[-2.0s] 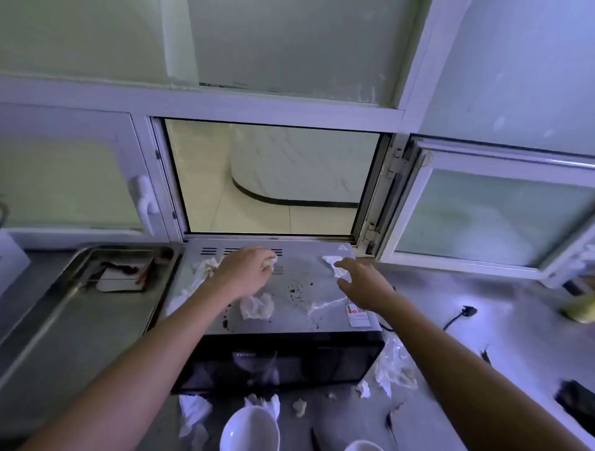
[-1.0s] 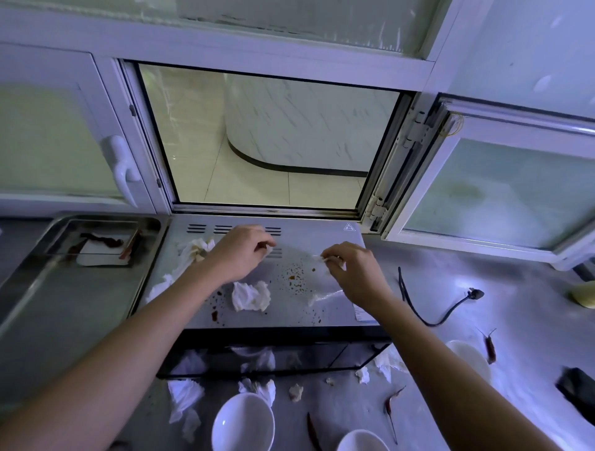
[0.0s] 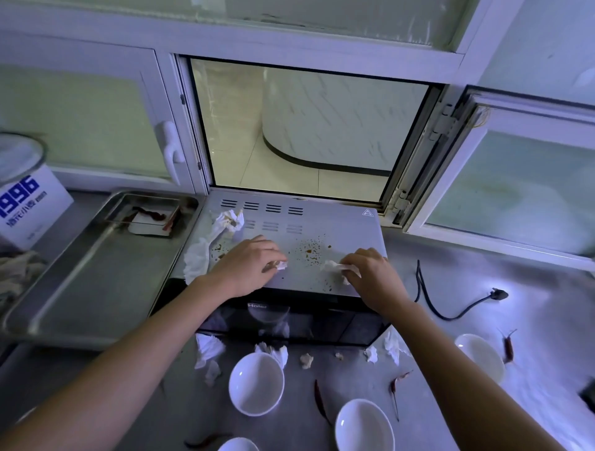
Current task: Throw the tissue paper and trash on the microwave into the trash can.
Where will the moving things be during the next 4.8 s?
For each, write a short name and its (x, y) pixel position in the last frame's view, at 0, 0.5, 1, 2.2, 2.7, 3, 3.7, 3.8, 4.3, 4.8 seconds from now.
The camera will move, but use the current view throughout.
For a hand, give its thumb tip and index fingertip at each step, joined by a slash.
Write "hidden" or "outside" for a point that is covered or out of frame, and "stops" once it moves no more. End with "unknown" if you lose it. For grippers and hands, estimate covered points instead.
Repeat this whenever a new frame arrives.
crumpled white tissue ball: (277, 266) (314, 257) (509, 413) outside outside outside outside outside outside outside
folded white tissue scrap: (347, 270) (383, 273) (583, 447) outside outside outside outside outside outside outside
thin clear plastic strip: (332, 267) (368, 265) outside outside outside outside outside outside outside hidden
left hand: (277, 269)/(286, 260) (311, 261)/(318, 255) (534, 422)/(537, 415) outside outside outside outside outside outside outside
right hand: (347, 270)/(342, 268) (378, 276)/(374, 271) outside outside outside outside outside outside outside outside

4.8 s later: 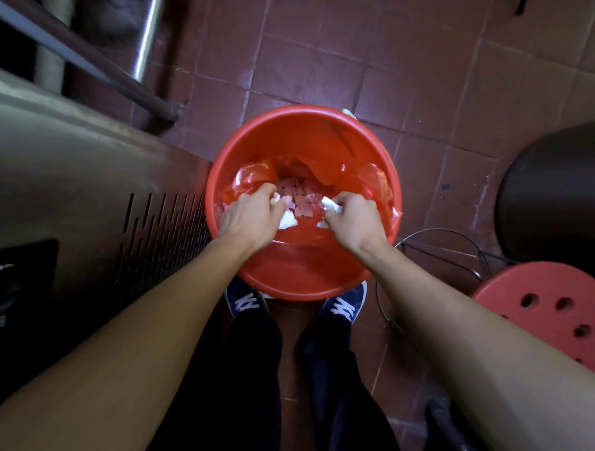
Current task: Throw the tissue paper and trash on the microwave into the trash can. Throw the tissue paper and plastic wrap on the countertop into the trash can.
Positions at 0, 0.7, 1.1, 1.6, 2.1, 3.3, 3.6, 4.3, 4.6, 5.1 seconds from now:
crumpled white tissue ball: (285, 215) (301, 188) (301, 188) (301, 188) hidden hidden hidden hidden hidden hidden
folded white tissue scrap: (330, 206) (313, 208) (313, 208) (313, 208) hidden hidden hidden hidden hidden hidden
left hand: (289, 194)/(277, 185) (284, 232)/(283, 225) (246, 235)/(254, 183) unknown
right hand: (331, 211)/(330, 210) (337, 237)/(330, 228) (462, 223)/(418, 196) unknown

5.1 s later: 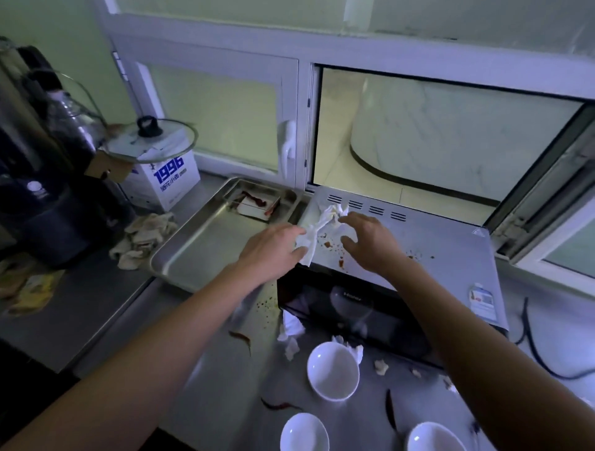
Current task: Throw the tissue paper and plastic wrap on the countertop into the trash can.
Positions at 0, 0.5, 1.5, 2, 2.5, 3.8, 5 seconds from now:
large white tissue: (307, 245) (308, 246) (307, 254) (282, 310) (282, 326) (299, 341) outside
stained twisted tissue: (334, 215) (324, 215) (341, 238) (313, 309) (296, 346) (335, 359) outside
crumpled white tissue sheet: (291, 325) (291, 325) (291, 325) (291, 325) (293, 325) (310, 335) outside
left hand: (307, 245)/(305, 226) (303, 236)/(307, 227) (305, 236)/(312, 230) (278, 298)/(286, 298) (274, 321)/(282, 324) (296, 334)/(306, 332) outside
right hand: (344, 238)/(340, 220) (341, 221)/(323, 206) (362, 241)/(361, 238) (331, 322)/(332, 318) (325, 361)/(318, 359) (355, 379)/(351, 373) outside

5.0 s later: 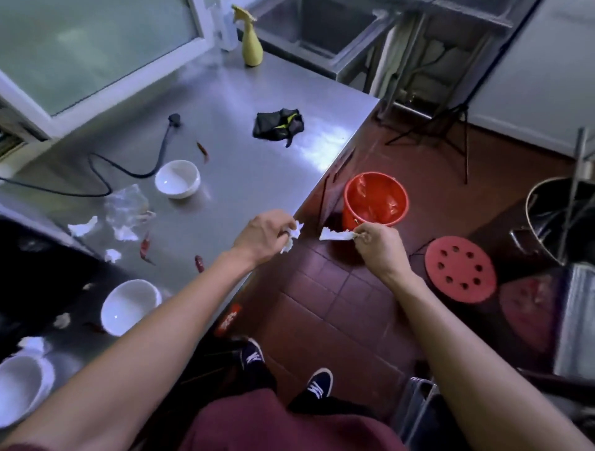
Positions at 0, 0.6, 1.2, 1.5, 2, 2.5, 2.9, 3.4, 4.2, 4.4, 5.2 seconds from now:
large white tissue: (289, 241) (345, 188) (388, 167) (383, 177) (372, 191) (367, 205) (361, 207) (372, 207) (372, 207) (372, 207) hidden
stained twisted tissue: (337, 234) (382, 199) (416, 191) (397, 198) (378, 206) (375, 212) (372, 212) (373, 216) (373, 216) (373, 216) hidden
crumpled white tissue sheet: (295, 229) (352, 176) (398, 155) (390, 165) (373, 181) (371, 199) (366, 200) (372, 202) (372, 202) (372, 202) hidden
left hand: (282, 234)/(289, 230) (344, 170)/(351, 168) (397, 148)/(402, 148) (391, 158)/(396, 158) (375, 177)/(379, 176) (369, 192)/(375, 193) (365, 193)/(369, 194) (369, 194)/(368, 195) (407, 133)/(404, 134) (405, 106)/(403, 107) (242, 173)/(244, 175)
right hand: (362, 239)/(354, 236) (404, 186)/(397, 184) (447, 171)/(441, 171) (424, 177)/(418, 177) (389, 194)/(387, 192) (387, 202)/(384, 201) (386, 203)/(383, 203) (385, 202)/(384, 203) (430, 139)/(427, 142) (426, 111)/(421, 114) (275, 151)/(265, 146)

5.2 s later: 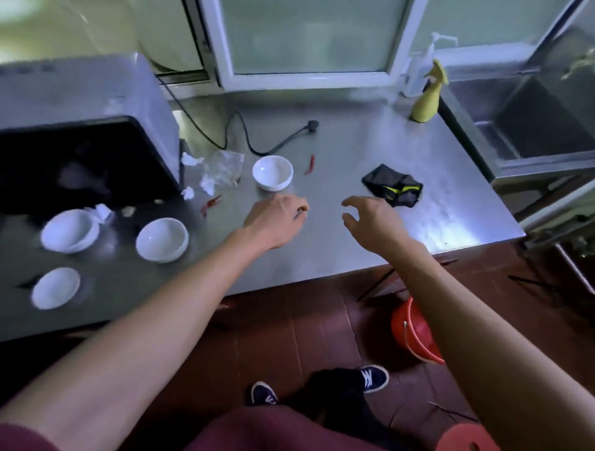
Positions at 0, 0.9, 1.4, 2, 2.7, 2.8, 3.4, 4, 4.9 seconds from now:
small thin tissue piece: hidden (31, 237) (31, 237) (36, 231) (41, 225) (49, 218) hidden hidden hidden
jagged crumpled white tissue: (101, 213) (101, 213) (101, 213) (101, 213) (101, 213) (101, 213) (109, 217) (113, 220) (133, 223)
white ceramic bowl: (70, 231) (70, 231) (70, 231) (62, 234) (51, 242) (55, 238) stops
left hand: (303, 210)/(306, 212) (90, 238)/(97, 237) (28, 251)/(39, 251) (29, 242)/(36, 230) (45, 226)/(47, 223) (51, 219)/(55, 217) (78, 218)/(82, 218) (82, 215)/(89, 215) (105, 216)/(113, 216)
right hand: (347, 213)/(345, 202) (143, 217)/(139, 208) (95, 216)/(90, 211) (56, 225)/(56, 211) (60, 224)/(62, 217) (72, 221)/(72, 220) (111, 215)/(110, 212) (121, 213)/(129, 214) (160, 213)/(157, 212)

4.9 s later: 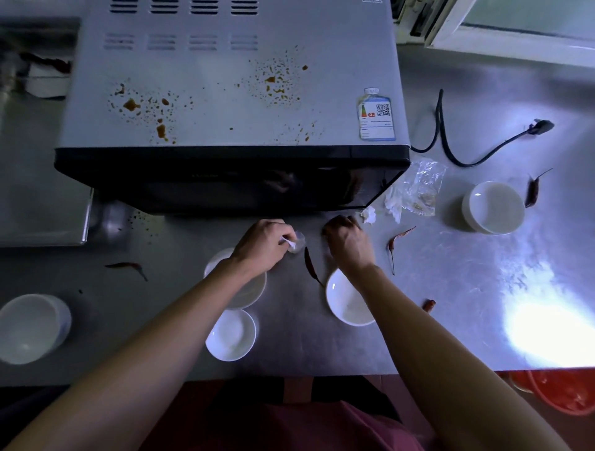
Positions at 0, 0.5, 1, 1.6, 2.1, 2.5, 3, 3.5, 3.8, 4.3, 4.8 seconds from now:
jagged crumpled white tissue: (295, 243) (307, 242) (358, 239) (534, 325) outside outside outside outside (577, 369) stops
left hand: (280, 244)/(291, 245) (296, 246)/(309, 246) (344, 243)/(356, 243) (537, 327)/(545, 328) outside outside outside outside (574, 368)/(577, 368) (554, 358)/(550, 356) (581, 374)/(578, 368)
right hand: (337, 240)/(330, 237) (362, 237)/(352, 234) (416, 254)/(406, 247) outside outside outside outside outside (594, 408)/(592, 403) (575, 377)/(572, 372) outside/(592, 389)

